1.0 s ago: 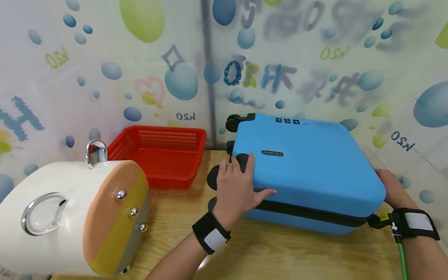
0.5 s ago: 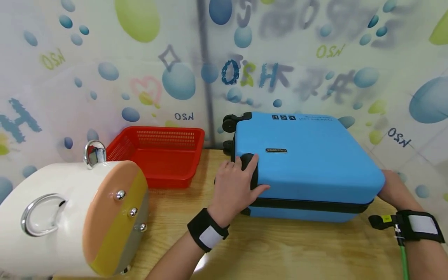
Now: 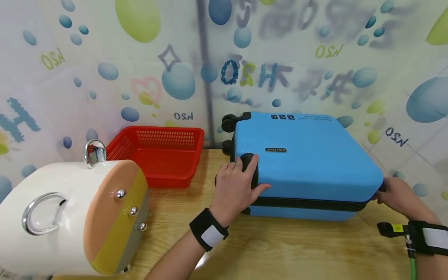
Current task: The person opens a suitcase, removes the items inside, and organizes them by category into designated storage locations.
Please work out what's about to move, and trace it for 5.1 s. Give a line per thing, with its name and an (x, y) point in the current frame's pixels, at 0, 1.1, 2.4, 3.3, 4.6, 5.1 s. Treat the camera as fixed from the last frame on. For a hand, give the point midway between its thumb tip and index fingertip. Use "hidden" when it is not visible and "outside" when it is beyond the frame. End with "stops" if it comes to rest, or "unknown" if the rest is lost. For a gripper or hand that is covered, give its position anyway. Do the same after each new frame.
blue suitcase: (302, 165) (302, 166) (296, 170) (287, 169) (283, 167) (283, 167)
left hand: (270, 171) (304, 193) (268, 178) (283, 186) (288, 184) (289, 185)
right hand: (376, 190) (370, 200) (362, 186) (347, 192) unknown

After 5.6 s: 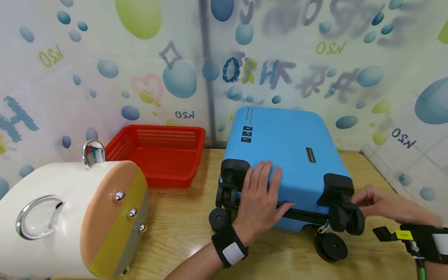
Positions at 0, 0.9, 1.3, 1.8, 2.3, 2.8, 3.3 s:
left hand: (294, 189) (342, 235) (335, 231) (303, 224) (255, 217) (232, 210) (219, 196)
right hand: (355, 202) (329, 141) stops

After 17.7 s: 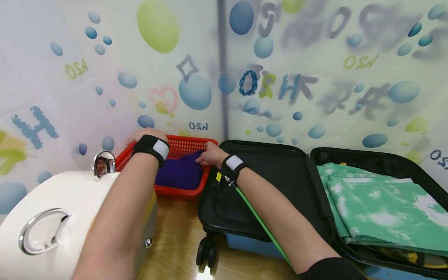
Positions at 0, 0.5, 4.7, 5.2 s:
folded purple garment: (178, 171) (170, 175) stops
green tie-dye shirt: (386, 208) (386, 208) (376, 196) hidden
left hand: (159, 139) (221, 144) (344, 183) unknown
right hand: (201, 156) (231, 148) (416, 182) unknown

